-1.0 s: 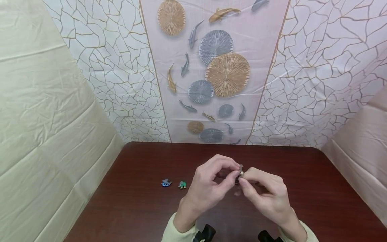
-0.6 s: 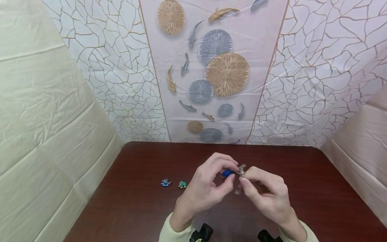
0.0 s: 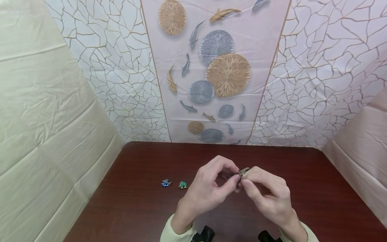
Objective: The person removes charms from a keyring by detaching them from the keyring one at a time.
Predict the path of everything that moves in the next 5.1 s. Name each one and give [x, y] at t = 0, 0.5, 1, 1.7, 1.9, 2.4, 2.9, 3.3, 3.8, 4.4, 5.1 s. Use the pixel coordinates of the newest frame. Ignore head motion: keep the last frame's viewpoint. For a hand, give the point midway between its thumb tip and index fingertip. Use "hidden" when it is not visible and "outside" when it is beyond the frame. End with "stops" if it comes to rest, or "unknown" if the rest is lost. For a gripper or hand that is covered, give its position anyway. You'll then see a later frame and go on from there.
blue charm: [229, 175] [229, 175] [230, 172] [229, 178] [230, 177] [226, 173] [215, 171] [203, 177] [194, 183] [184, 190] [177, 196]
metal keyring with keys: [243, 173] [242, 176] [244, 172] [244, 178] [244, 178] [242, 173] [246, 175] [252, 179] [265, 183] [270, 183] hidden
left hand: [241, 175] [240, 173] [240, 169] [243, 176] [243, 175] [237, 171] [218, 167] [207, 172] [199, 178] [191, 182] [185, 188]
right hand: [245, 183] [247, 183] [245, 185] [245, 186] [246, 185] [248, 181] [254, 178] [260, 180] [268, 180] [274, 181] [285, 183]

